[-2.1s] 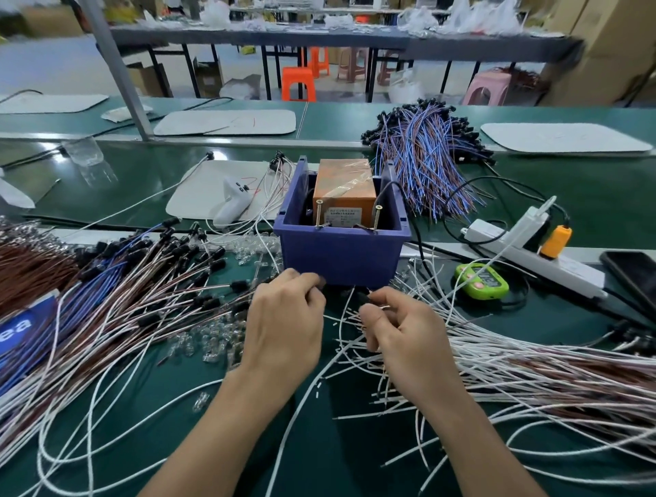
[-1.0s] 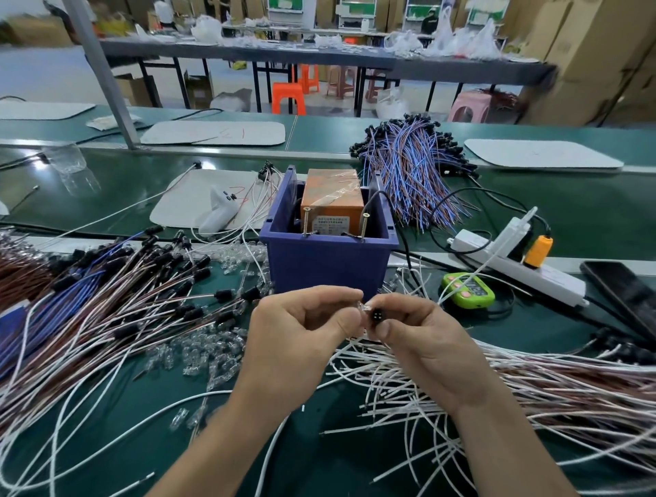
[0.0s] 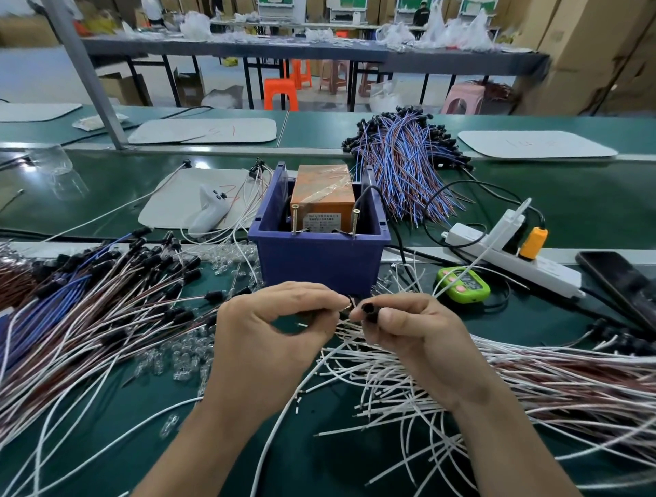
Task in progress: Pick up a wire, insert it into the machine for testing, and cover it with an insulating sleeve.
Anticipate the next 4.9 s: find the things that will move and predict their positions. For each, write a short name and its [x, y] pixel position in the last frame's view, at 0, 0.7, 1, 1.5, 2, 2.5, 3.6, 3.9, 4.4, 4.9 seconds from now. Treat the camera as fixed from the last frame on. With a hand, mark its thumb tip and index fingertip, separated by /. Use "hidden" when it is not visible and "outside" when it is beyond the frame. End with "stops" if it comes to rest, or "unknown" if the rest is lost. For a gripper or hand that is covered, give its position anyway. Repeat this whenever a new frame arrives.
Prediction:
white and brown wire with black socket: [370, 310] [376, 328] [399, 323] [379, 328] [367, 326] [363, 323] [353, 315] [381, 286] [361, 271] [372, 298]
small clear bulb: [348, 303] [360, 320] [366, 318] [372, 327] [359, 324] [358, 321] [417, 211] [435, 176] [475, 156] hidden
left hand: [335, 312]/[347, 295] [364, 323]/[360, 303] [361, 327]/[361, 303] [365, 329]/[372, 312] [356, 329]/[364, 310] [358, 328]/[359, 305] [361, 333]/[353, 299] [382, 325]/[382, 285] [359, 297]/[381, 299] [309, 287]/[308, 278]
right hand: [372, 321]/[355, 314] [380, 328]/[356, 322] [404, 317]/[372, 318] [383, 328]/[355, 320] [367, 330]/[352, 322] [366, 327]/[350, 320] [349, 318]/[339, 324] [424, 201]/[403, 199] [441, 173]/[445, 169] [486, 276]/[469, 265]

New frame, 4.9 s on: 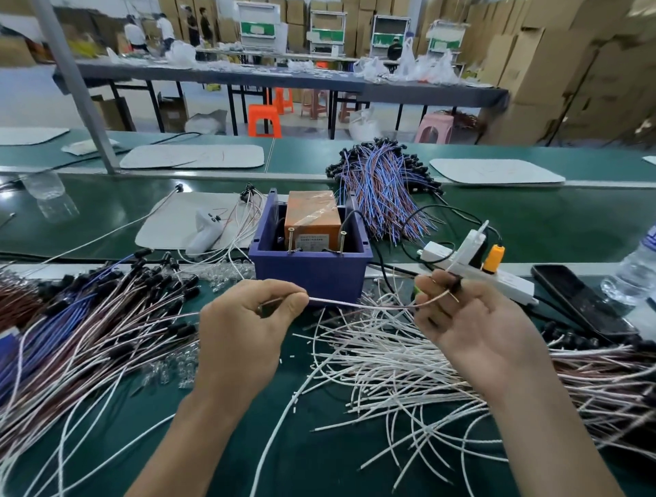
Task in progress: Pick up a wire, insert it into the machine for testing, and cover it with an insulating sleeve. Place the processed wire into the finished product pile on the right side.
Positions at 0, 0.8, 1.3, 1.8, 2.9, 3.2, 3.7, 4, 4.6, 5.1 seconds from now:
white and brown wire with black socket: [359, 305] [323, 319] [343, 290] [323, 323] [326, 337] [329, 325] [327, 325] [326, 326] [343, 304] [414, 337]
left hand: [305, 297]/[305, 289] [308, 290]/[292, 275] [224, 277]/[229, 284] [197, 269]/[207, 265] [283, 265]/[285, 276] [282, 257]/[284, 271] [271, 259]/[272, 271] [271, 258]/[275, 270] [242, 251]/[255, 259] [408, 353]/[413, 333]
right hand: [451, 285]/[438, 276] [360, 354]/[336, 348] [396, 277]/[373, 287] [378, 283]/[375, 318] [378, 256]/[362, 252] [361, 256]/[358, 255] [367, 263]/[362, 265] [365, 261]/[364, 265] [384, 263]/[398, 293] [430, 335]/[431, 344]

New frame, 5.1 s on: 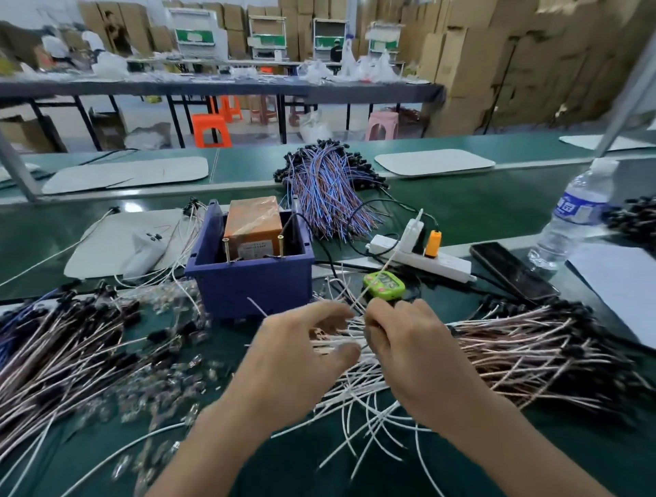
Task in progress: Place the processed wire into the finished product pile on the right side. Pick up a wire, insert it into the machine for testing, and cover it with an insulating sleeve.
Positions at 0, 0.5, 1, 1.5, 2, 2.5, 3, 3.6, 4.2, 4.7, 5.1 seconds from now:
white and brown wire with black socket: [357, 330] [393, 331] [460, 325] hidden hidden hidden hidden hidden hidden hidden hidden
white and brown wire with black socket: hidden hidden hidden hidden hidden hidden [48, 349] [123, 312] [282, 302] [279, 313] [277, 317]
left hand: [351, 346]/[355, 325] [342, 336]/[352, 339] [371, 334]/[382, 327] [361, 341]/[367, 333] [175, 353]/[190, 342] [78, 388]/[63, 358] [46, 365]/[42, 344] [15, 332]/[9, 317] [202, 355]/[201, 334] [161, 319]/[168, 307] [226, 285]/[240, 274]
right hand: [372, 325]/[373, 334] [433, 333]/[423, 334] [546, 315]/[548, 334] [469, 331]/[451, 315] [220, 337]/[181, 344] [116, 355]/[89, 360] [108, 312]/[73, 321] [216, 325]/[189, 344] [357, 268]/[359, 286] [339, 269]/[333, 280] [314, 260]/[307, 260]

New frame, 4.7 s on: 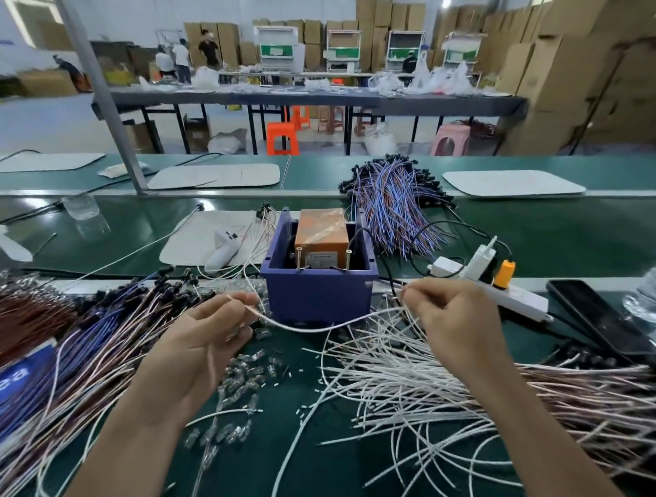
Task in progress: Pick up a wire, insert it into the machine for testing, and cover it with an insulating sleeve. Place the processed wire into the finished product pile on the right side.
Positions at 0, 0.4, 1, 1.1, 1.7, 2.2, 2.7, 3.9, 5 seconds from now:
white and brown wire with black socket: [343, 325] [338, 328] [326, 348] [327, 346] [327, 345] [328, 341] [329, 270] [339, 320] [334, 336]
left hand: [244, 315]/[246, 304] [295, 290]/[309, 282] [294, 276]/[293, 285] [293, 275]/[292, 284] [303, 277]/[302, 281] [291, 268]/[292, 272] [222, 249]/[226, 254] [342, 316]/[333, 323] [339, 301]/[320, 354]
right hand: [404, 290]/[398, 300] [379, 277]/[373, 277] [376, 278]/[375, 274] [379, 276]/[378, 273] [367, 285]/[364, 287] [344, 297]/[341, 302] [350, 288]/[357, 318] [331, 338]/[319, 307] [333, 329]/[336, 347]

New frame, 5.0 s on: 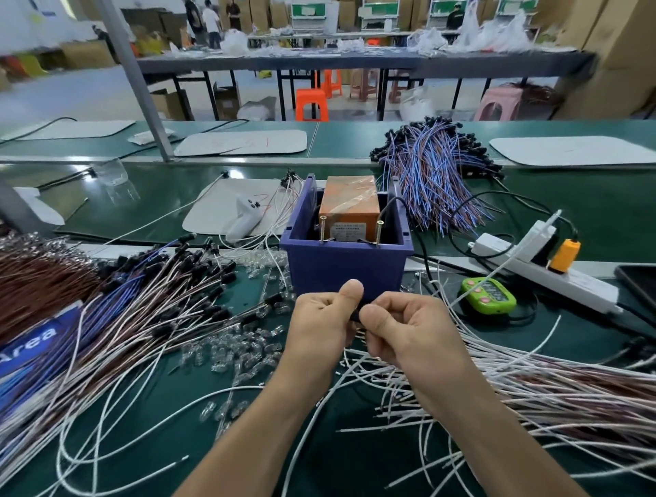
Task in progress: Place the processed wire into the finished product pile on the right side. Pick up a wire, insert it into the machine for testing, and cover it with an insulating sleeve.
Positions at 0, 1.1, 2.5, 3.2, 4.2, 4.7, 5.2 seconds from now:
white and brown wire with black socket: [359, 318] [354, 352] [415, 382] [412, 367] [417, 363] [416, 375] [401, 339]
small clear bulb: hidden hidden hidden [393, 315] [386, 314] [389, 287] [393, 259]
left hand: [366, 279]/[343, 336] [252, 309]/[266, 306] [275, 313]/[284, 300] [396, 325]/[391, 306] [390, 320]/[389, 306] [396, 339]/[385, 322] [387, 289]/[382, 271]
right hand: [358, 310]/[361, 331] [349, 344]/[356, 354] [415, 333]/[400, 322] [414, 328]/[400, 311] [398, 328]/[389, 311] [394, 335]/[383, 324] [397, 264]/[387, 267]

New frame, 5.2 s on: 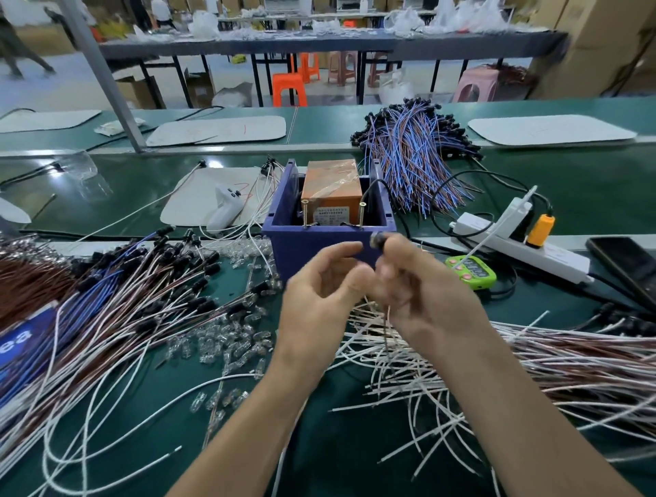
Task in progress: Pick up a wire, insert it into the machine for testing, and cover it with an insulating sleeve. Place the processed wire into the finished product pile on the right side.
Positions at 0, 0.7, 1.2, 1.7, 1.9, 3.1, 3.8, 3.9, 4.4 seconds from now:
white and brown wire with black socket: [387, 318] [378, 270] [360, 256] [373, 237] [366, 277] [345, 315] [566, 336] [555, 335] hidden
left hand: [372, 269]/[366, 253] [362, 259]/[369, 262] [301, 258]/[312, 251] [269, 234]/[292, 241] [282, 239]/[300, 269] [318, 249]/[337, 280] [481, 320]/[508, 317] [476, 335]/[502, 332] [542, 399]/[549, 331]
right hand: [380, 244]/[371, 248] [455, 243]/[445, 219] [398, 251]/[398, 258] [423, 210]/[417, 206] [384, 225]/[384, 229] [392, 245]/[405, 253] [627, 335]/[637, 348] [607, 355]/[610, 359] [545, 391]/[546, 372]

